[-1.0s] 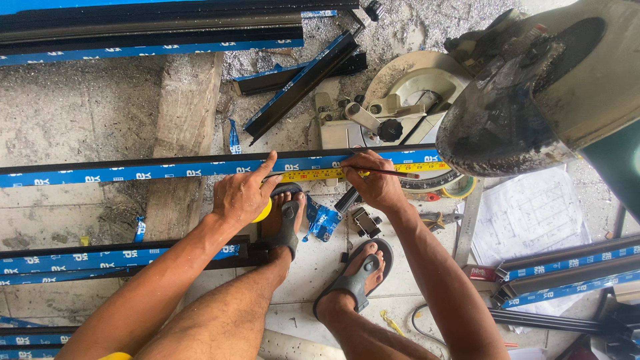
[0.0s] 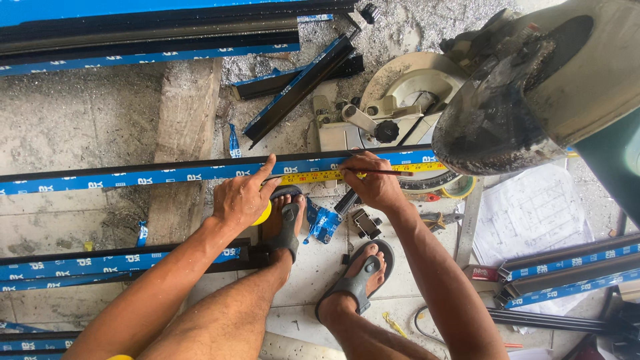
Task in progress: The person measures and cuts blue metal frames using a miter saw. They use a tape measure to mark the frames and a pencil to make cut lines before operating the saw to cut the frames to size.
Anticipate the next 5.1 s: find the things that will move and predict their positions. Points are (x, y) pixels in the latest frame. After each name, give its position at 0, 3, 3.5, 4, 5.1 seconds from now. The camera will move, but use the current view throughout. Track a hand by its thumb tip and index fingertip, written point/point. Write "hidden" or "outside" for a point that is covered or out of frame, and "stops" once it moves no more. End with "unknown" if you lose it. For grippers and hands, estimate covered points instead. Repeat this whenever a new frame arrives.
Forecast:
yellow tape measure: (260, 212) hidden hidden (318, 265) (307, 265)
red pencil: (380, 172) (376, 273) (431, 277) (377, 278) (424, 258)
long blue and black metal frame: (220, 170) (220, 170) (220, 170) (220, 170) (258, 172)
right hand: (344, 178)/(340, 171) (380, 263)/(370, 250) (452, 260)/(460, 249) (392, 259)/(409, 245) (424, 276)/(442, 253)

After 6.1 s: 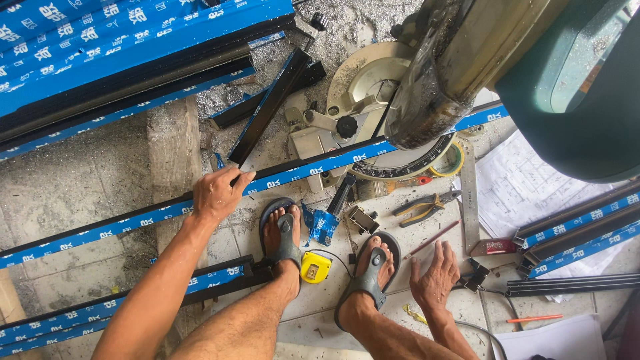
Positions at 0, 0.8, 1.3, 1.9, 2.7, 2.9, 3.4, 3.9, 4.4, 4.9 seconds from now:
long blue and black metal frame: (245, 186) (473, 182) (497, 180) (460, 176) (243, 183) (238, 183) (235, 181) (230, 176) (222, 166) (193, 174)
left hand: (253, 180)/(241, 185) (257, 198)/(238, 181) (280, 186)/(256, 172) (266, 158)/(251, 172) (260, 173)/(244, 176) (275, 201)/(246, 178) (294, 184)/(268, 168) (305, 169)/(279, 147) (312, 153)/(289, 131) (318, 155)/(292, 126)
right hand: (414, 265)/(439, 248) (415, 268)/(441, 251) (414, 266)/(440, 249) (413, 266)/(438, 249) (412, 263)/(437, 244) (411, 263)/(436, 244) (413, 262)/(436, 244) (413, 261)/(436, 243) (483, 247)/(515, 229) outside

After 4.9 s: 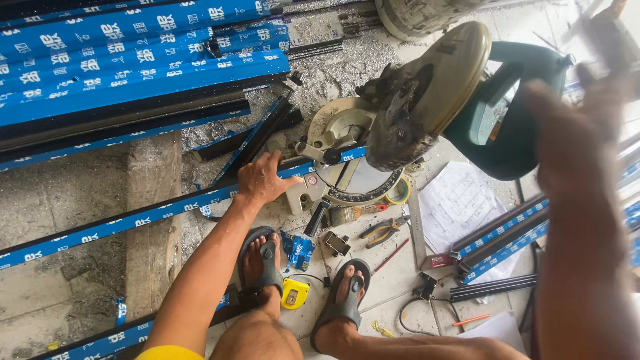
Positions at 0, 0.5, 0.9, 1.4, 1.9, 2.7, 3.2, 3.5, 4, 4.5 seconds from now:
long blue and black metal frame: (210, 196) (209, 198) (202, 201) (199, 203) (200, 200) (220, 193) (202, 198) (207, 197) (198, 200) (197, 199)
teal miter saw: (440, 110) (403, 139) (393, 141) (391, 146) (395, 147) (430, 110) (442, 104) stops
right hand: (534, 96)/(608, 43) (401, 208)/(469, 179) (393, 213)/(451, 192) (389, 217)/(445, 197) (388, 219)/(445, 201) (481, 135)/(526, 72) (329, 185)/(333, 199) (331, 171)/(323, 153) (321, 167)/(334, 160) (510, 90)/(615, 6)

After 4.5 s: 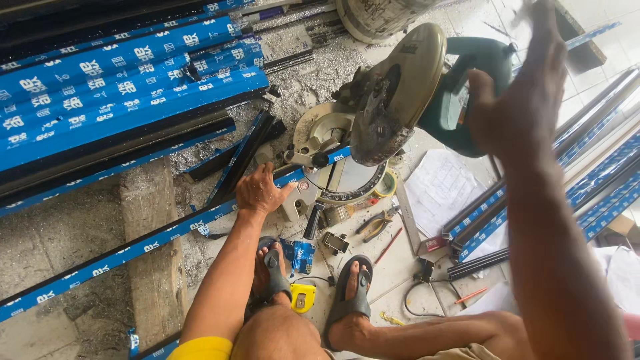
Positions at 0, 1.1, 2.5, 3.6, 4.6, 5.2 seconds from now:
long blue and black metal frame: (195, 220) (184, 229) (256, 193) (256, 192) (245, 200) (222, 211)
teal miter saw: (410, 100) (370, 141) (386, 153) (380, 154) (376, 154) (405, 131)
left hand: (295, 189)/(272, 174) (293, 189)/(274, 172) (298, 190)/(268, 168) (295, 192)/(266, 164) (299, 191)/(267, 171) (289, 195)/(261, 182)
right hand: (473, 80)/(545, 4) (386, 198)/(421, 165) (383, 205)/(414, 178) (372, 212)/(398, 194) (358, 219)/(382, 202) (408, 144)/(470, 83)

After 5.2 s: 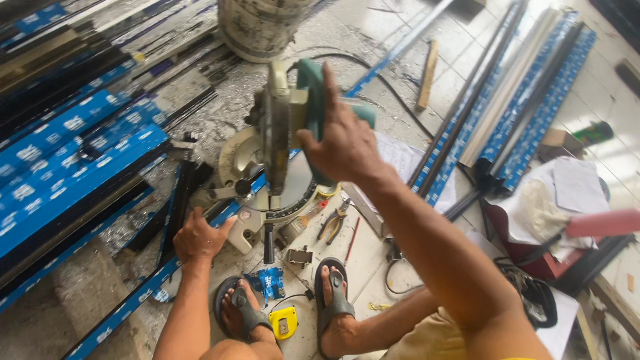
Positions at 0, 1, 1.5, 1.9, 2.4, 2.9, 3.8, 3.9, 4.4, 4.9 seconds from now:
long blue and black metal frame: (172, 265) (182, 249) (167, 263) (153, 276) (135, 293) (122, 316) (145, 315) (141, 316) (140, 318) (137, 321)
blue and black metal frame piece: (385, 60) (400, 87) (470, 111) (463, 114) stops
teal miter saw: (295, 130) (305, 103) stops
right hand: (295, 142)/(322, 70) (342, 152)/(347, 155) (426, 182)/(430, 189) (434, 188)/(447, 183) (276, 217)/(263, 189) (246, 217)/(250, 217) (229, 252)/(230, 234) (226, 257)/(230, 239) (212, 269)/(214, 251) (217, 261)/(213, 249)

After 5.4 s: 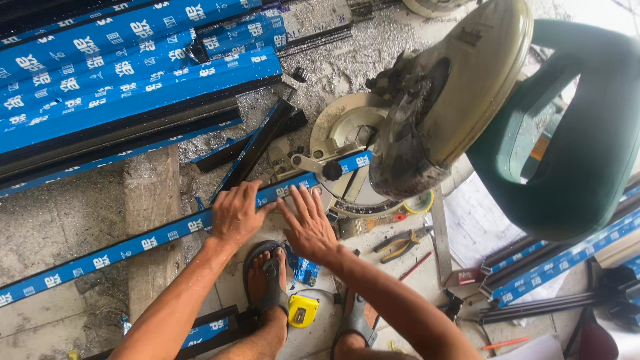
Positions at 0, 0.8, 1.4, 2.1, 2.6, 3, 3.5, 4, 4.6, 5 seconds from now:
long blue and black metal frame: (190, 225) (200, 224) (207, 223) (199, 222) (226, 214) (176, 236) (194, 225) (210, 221) (192, 228) (182, 238)
teal miter saw: (470, 115) (470, 115) (470, 115) (470, 115) (470, 115) (470, 115) (470, 115) (470, 115) (442, 143) (417, 173)
left hand: (278, 209)/(261, 186) (295, 205)/(279, 180) (302, 203)/(278, 186) (297, 203)/(279, 183) (302, 204)/(281, 178) (300, 204)/(280, 182) (300, 204)/(279, 183) (300, 204)/(276, 180) (300, 202)/(274, 172) (298, 205)/(273, 179)
right hand: (286, 234)/(279, 203) (301, 227)/(307, 200) (294, 215)/(298, 195) (309, 206)/(341, 179) (336, 199)/(327, 177) (318, 184)/(337, 172) (323, 187)/(330, 173) (360, 189)/(370, 160) (495, 185)/(606, 113) (406, 256)/(473, 224)

